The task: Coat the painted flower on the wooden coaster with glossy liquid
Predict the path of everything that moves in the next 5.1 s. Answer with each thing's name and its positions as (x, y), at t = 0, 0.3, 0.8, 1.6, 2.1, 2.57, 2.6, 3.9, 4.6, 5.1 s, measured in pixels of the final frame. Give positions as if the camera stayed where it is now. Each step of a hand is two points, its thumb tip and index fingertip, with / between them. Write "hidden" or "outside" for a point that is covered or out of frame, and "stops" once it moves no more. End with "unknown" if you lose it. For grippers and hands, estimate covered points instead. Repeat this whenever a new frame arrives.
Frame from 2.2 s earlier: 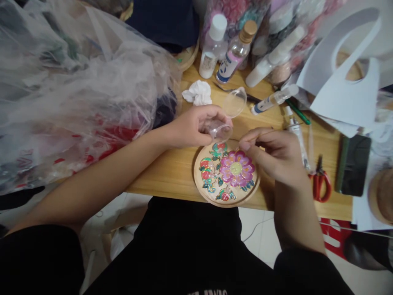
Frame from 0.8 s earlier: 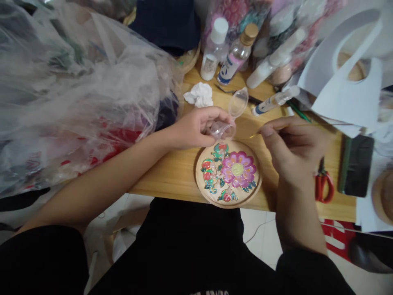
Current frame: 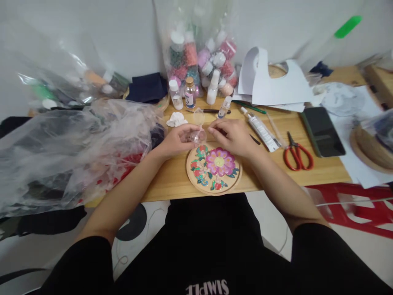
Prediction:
small clear plastic cup with hinged lid: (196, 136) (198, 136) (203, 128) (202, 129) (203, 128) (203, 128) (203, 128) (202, 132) stops
thin applicator stick: (214, 129) (212, 128) (225, 113) (224, 133) (217, 140) (217, 140) (217, 140) (233, 111) (218, 142) (217, 142)
left hand: (201, 149)/(200, 132) (202, 148)/(198, 131) (207, 140)/(206, 126) (206, 137)/(207, 125) (207, 134)/(207, 124) (205, 136)/(207, 125) (205, 136)/(207, 125) (206, 145)/(208, 128) (209, 140)/(206, 125) (207, 141)/(206, 126)
right hand: (208, 130)/(207, 135) (207, 129)/(207, 135) (221, 115)/(221, 123) (211, 137)/(218, 142) (207, 150)/(213, 153) (208, 149)/(214, 153) (208, 149)/(214, 152) (216, 123)/(221, 130) (209, 151)/(215, 155) (208, 152)/(214, 153)

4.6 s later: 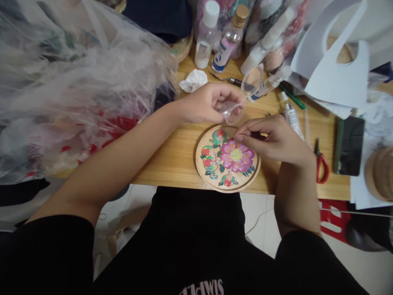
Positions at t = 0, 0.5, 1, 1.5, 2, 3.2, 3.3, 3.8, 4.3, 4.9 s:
thin applicator stick: (251, 131) (250, 131) (250, 130) (286, 104) (269, 108) (247, 128) (247, 128) (305, 96) (271, 108) (273, 115)
left hand: (236, 125)/(238, 102) (233, 126)/(238, 104) (230, 126)/(239, 104) (232, 129)/(240, 108) (233, 131)/(241, 110) (237, 120)/(241, 104) (237, 122)/(242, 104) (230, 130)/(240, 108) (231, 131)/(242, 110) (233, 131)/(240, 111)
right hand: (233, 140)/(237, 147) (233, 142)/(238, 145) (233, 142)/(240, 146) (264, 107)/(260, 115) (253, 105)/(251, 118) (231, 141)/(236, 146) (232, 142)/(236, 146) (271, 105)/(267, 112) (248, 108)/(251, 122) (250, 121)/(252, 128)

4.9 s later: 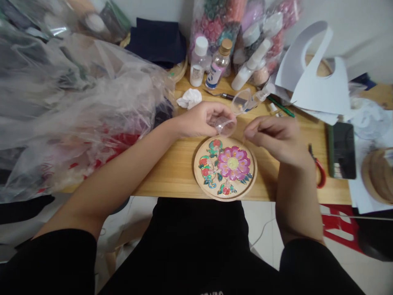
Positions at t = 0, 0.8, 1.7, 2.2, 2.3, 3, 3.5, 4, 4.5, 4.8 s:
thin applicator stick: (261, 127) (243, 134) (245, 134) (272, 114) (267, 117) (272, 111) (246, 136) (243, 142) (288, 109) (267, 118)
left hand: (227, 142)/(232, 123) (222, 135)/(233, 120) (221, 135)/(233, 121) (227, 138)/(235, 122) (228, 139)/(235, 122) (225, 139)/(232, 124) (228, 139)/(233, 123) (227, 137)/(232, 122) (227, 140)/(234, 123) (229, 141)/(235, 122)
right hand: (241, 133)/(244, 138) (228, 148)/(236, 152) (229, 150)/(236, 152) (251, 118)/(248, 127) (247, 119)/(245, 130) (246, 123)/(249, 133) (229, 153)/(236, 155) (229, 152)/(235, 156) (258, 119)/(255, 127) (248, 120)/(245, 128)

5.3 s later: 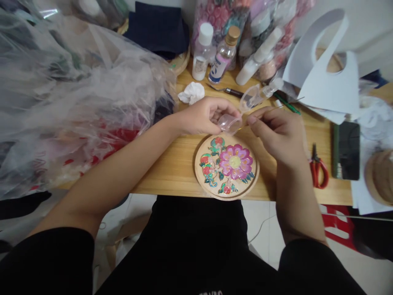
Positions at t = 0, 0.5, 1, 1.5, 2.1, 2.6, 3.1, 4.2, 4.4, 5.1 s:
thin applicator stick: (270, 110) (251, 133) (243, 140) (241, 141) (289, 111) (266, 115) (260, 134) (239, 143) (238, 144) (284, 116)
left hand: (230, 139)/(237, 120) (226, 138)/(235, 120) (229, 137)/(237, 119) (226, 135)/(237, 119) (228, 137)/(237, 120) (227, 138)/(238, 120) (229, 138)/(237, 121) (225, 131)/(239, 118) (225, 131)/(238, 117) (228, 137)/(237, 120)
right hand: (245, 119)/(246, 129) (232, 144)/(240, 150) (227, 149)/(230, 155) (225, 151)/(228, 155) (255, 125)/(255, 135) (244, 121)/(246, 132) (242, 137)/(245, 144) (226, 150)/(229, 156) (226, 151)/(230, 158) (249, 130)/(250, 138)

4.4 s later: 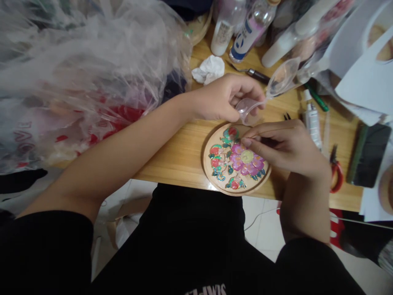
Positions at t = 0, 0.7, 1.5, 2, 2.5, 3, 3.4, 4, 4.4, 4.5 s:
thin applicator stick: (258, 136) (328, 106) (310, 96) (269, 137) (258, 138) (257, 139) (275, 133) (300, 108) (319, 97) (323, 95)
left hand: (242, 121)/(261, 105) (245, 127)/(261, 108) (243, 128)/(260, 110) (247, 127)/(259, 107) (243, 125)/(261, 108) stops
right hand: (242, 143)/(245, 151) (276, 120)/(274, 131) (275, 106)/(270, 117) (250, 143)/(257, 154) (243, 143)/(246, 150) (241, 144)/(242, 150) (259, 133)/(262, 144) (279, 106)/(271, 117) (276, 107)/(274, 118) (279, 108)/(277, 121)

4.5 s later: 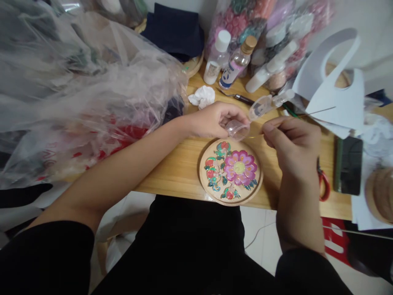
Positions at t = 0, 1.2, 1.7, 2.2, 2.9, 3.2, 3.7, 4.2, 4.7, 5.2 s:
thin applicator stick: (291, 118) (247, 151) (302, 123) (279, 128) (297, 121) (260, 154) (249, 153) (272, 139) (283, 129) (278, 129)
left hand: (233, 139)/(246, 128) (239, 139)/(246, 126) (236, 141)/(246, 126) (236, 146)/(248, 127) (233, 144)/(245, 130) (235, 144)/(244, 129) (231, 141)/(245, 128) (231, 141)/(246, 128) (235, 147)/(248, 129) (229, 143)/(247, 129)
right hand: (260, 127)/(260, 137) (233, 153)/(235, 159) (263, 133)/(261, 141) (260, 128)/(254, 135) (267, 129)/(265, 139) (246, 153)/(250, 161) (236, 156)/(239, 163) (249, 147)/(252, 156) (259, 130)/(257, 140) (257, 131)/(256, 141)

